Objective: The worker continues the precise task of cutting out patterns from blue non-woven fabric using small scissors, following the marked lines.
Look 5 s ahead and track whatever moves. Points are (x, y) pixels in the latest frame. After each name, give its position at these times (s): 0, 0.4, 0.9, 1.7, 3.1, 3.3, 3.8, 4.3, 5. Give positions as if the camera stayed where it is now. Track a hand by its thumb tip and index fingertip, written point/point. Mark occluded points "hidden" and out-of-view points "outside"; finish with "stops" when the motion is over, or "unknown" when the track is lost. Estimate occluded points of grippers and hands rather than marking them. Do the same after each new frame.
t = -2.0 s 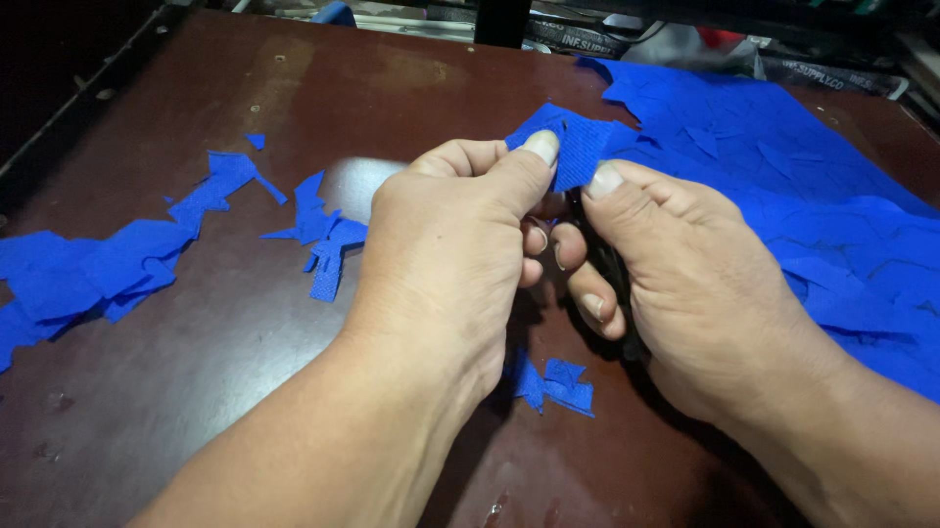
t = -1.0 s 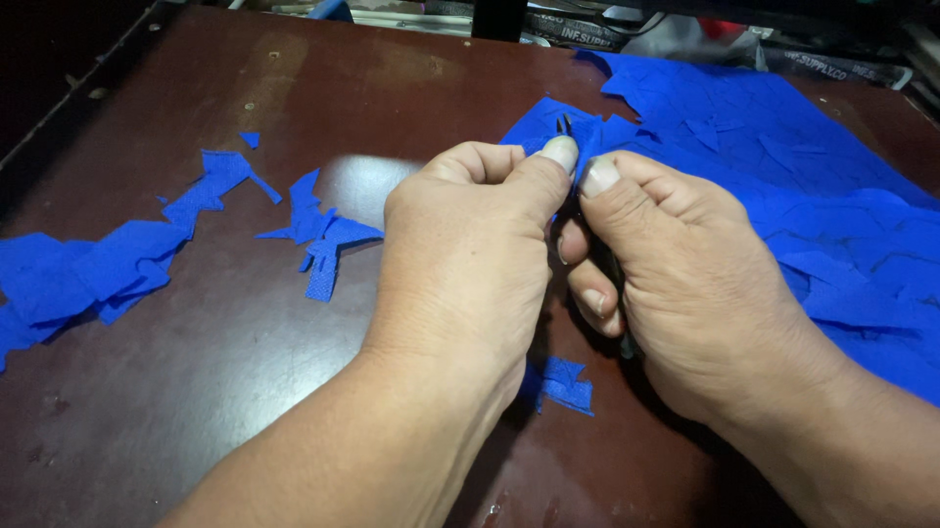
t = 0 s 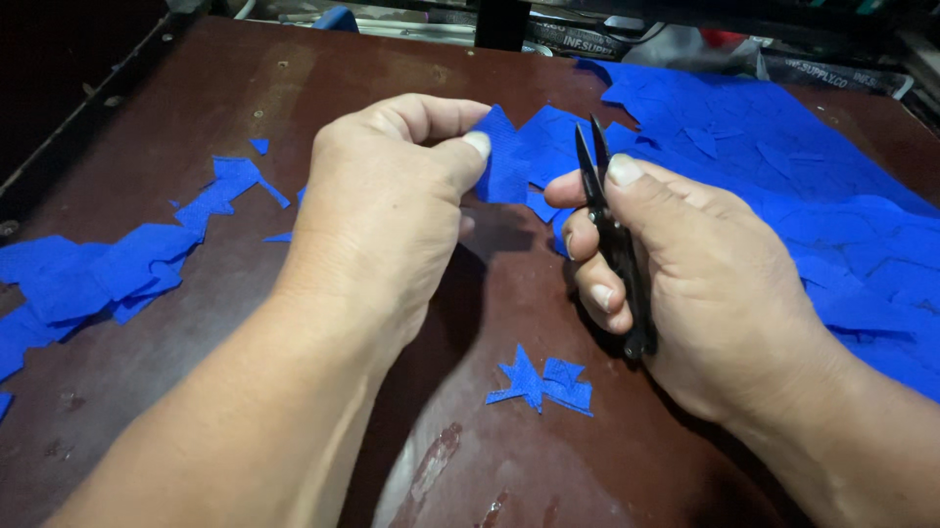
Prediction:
black thread snips: (614, 242) (607, 254) (604, 254) (602, 254) (600, 253) (603, 250) (611, 248) (621, 245) (729, 221)
small blue fabric cutout: (499, 154) (499, 149) (521, 146) (544, 164) (545, 164) (544, 162) (507, 134) (273, 157) (22, 282)
left hand: (484, 141)/(504, 124) (485, 166)/(479, 102) (514, 147)/(509, 114) (537, 139)/(520, 167) (539, 146)/(524, 171) (536, 139)/(520, 167) (500, 149)/(506, 122) (242, 193)/(267, 107) (512, 351)/(457, 333)
right hand: (615, 165)/(556, 190) (598, 175)/(544, 202) (595, 172)/(540, 202) (588, 173)/(574, 245) (577, 173)/(572, 250) (590, 167)/(570, 249) (606, 168)/(550, 198) (615, 163)/(567, 189) (677, 142)/(638, 145)

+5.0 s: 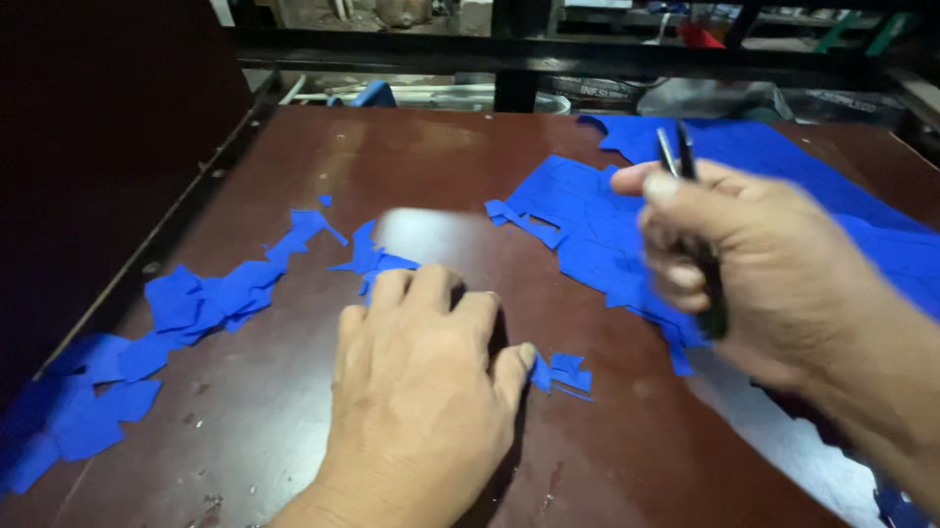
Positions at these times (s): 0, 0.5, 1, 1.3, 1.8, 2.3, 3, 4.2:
black thread snips: (698, 242) (716, 243) (746, 243) (762, 275) (783, 271) (771, 272) (740, 256) (667, 334)
large blue fabric sheet with marked lines: (624, 242) (659, 236) (704, 262) (701, 272) (740, 306) (705, 292) (678, 266) (638, 223)
left hand: (530, 352)/(486, 339) (613, 255)/(545, 258) (568, 220)/(548, 241) (528, 261)/(483, 217) (469, 274)/(472, 295) (483, 291)/(486, 277) (507, 232)/(501, 236) (502, 217)/(458, 192)
right hand: (648, 184)/(623, 187) (679, 245)/(687, 242) (709, 254)/(710, 245) (733, 285)/(737, 254) (762, 277)/(747, 280) (759, 284)/(747, 283) (718, 269)/(724, 256) (634, 246)/(576, 280)

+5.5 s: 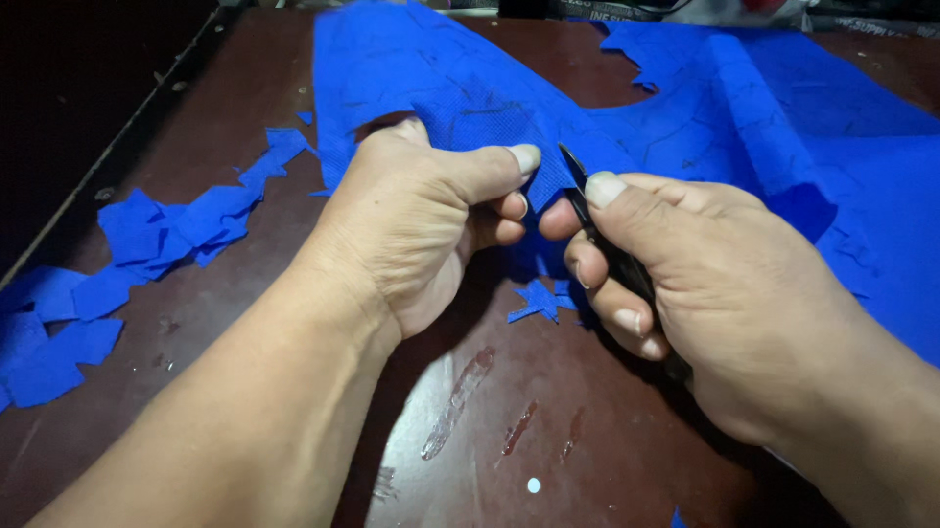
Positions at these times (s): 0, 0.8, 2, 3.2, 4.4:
large blue fabric sheet with marked lines: (632, 139) (617, 136) (617, 128) (602, 125) (600, 130)
left hand: (539, 159)/(480, 135) (540, 153)/(469, 151) (530, 109)/(468, 156) (524, 108)/(484, 161) (509, 102)/(459, 179)
right hand: (592, 179)/(546, 224) (587, 177)/(557, 235) (589, 182)/(567, 238) (585, 166)/(576, 268) (573, 158)/(581, 245)

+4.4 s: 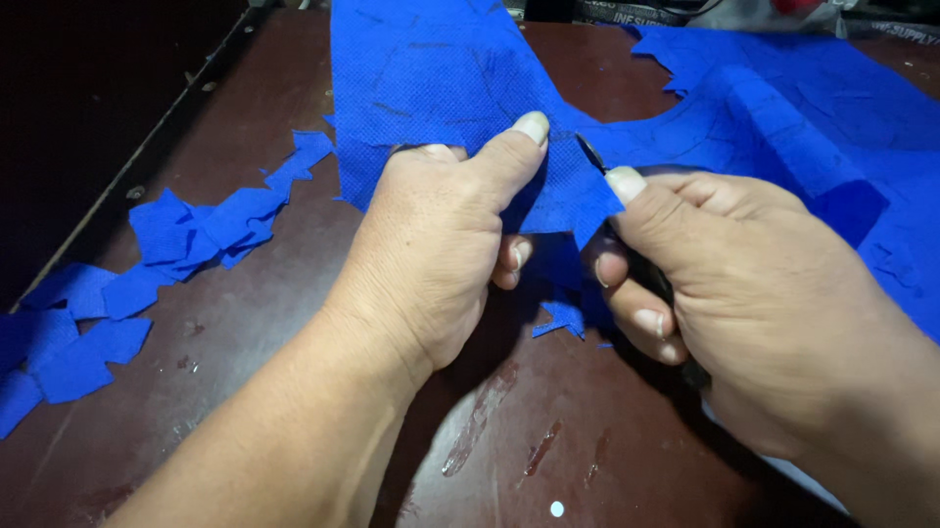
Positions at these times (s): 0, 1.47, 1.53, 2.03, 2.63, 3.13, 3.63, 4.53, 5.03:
black thread snips: (640, 264) (645, 267) (646, 266) (647, 278) (662, 55) (652, 132) (641, 215) (609, 230) (610, 225)
large blue fabric sheet with marked lines: (639, 144) (637, 146) (638, 146) (640, 144) (653, 179) (663, 294) (651, 324) (638, 341) (640, 339)
left hand: (544, 113)/(489, 190) (555, 146)/(522, 200) (554, 145)/(522, 198) (554, 141)/(525, 193) (555, 157)/(500, 178) (535, 152)/(526, 140) (499, 97)/(496, 125) (501, 105)/(499, 134) (525, 156)/(494, 160)
right hand: (606, 170)/(612, 261) (609, 184)/(609, 283) (612, 176)/(607, 284) (600, 192)/(608, 269) (754, 54)/(713, 92) (630, 208)/(669, 263) (595, 153)/(549, 212) (569, 166)/(538, 223) (570, 163)/(539, 224)

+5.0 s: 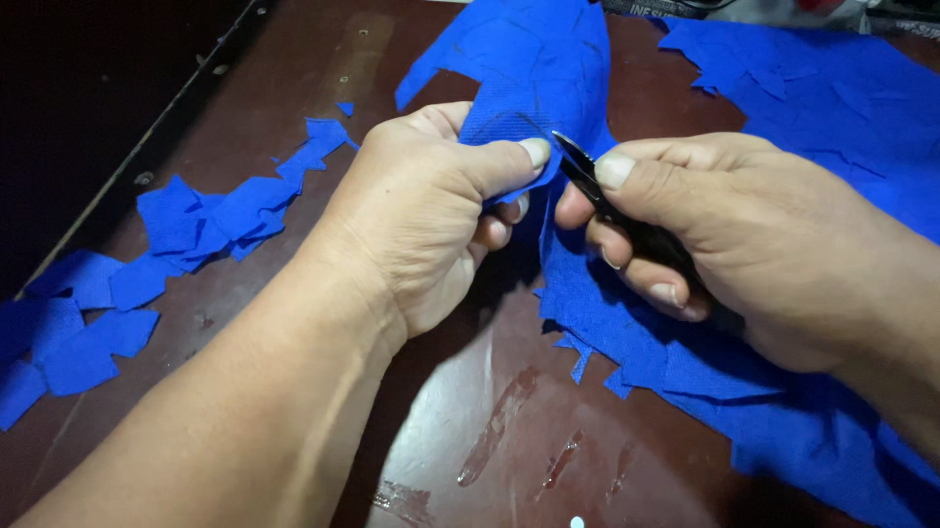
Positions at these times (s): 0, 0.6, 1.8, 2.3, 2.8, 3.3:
black thread snips: (639, 227) (636, 230) (642, 232) (629, 222) (624, 223) (630, 206)
left hand: (551, 151)/(519, 155) (568, 170)/(560, 159) (566, 162)/(545, 164) (570, 184)/(548, 156) (580, 195)/(562, 172) (549, 117)/(528, 146)
right hand: (599, 160)/(562, 223) (596, 163)/(579, 221) (606, 170)/(577, 224) (598, 174)/(578, 231) (585, 164)/(604, 250) (592, 140)/(611, 236)

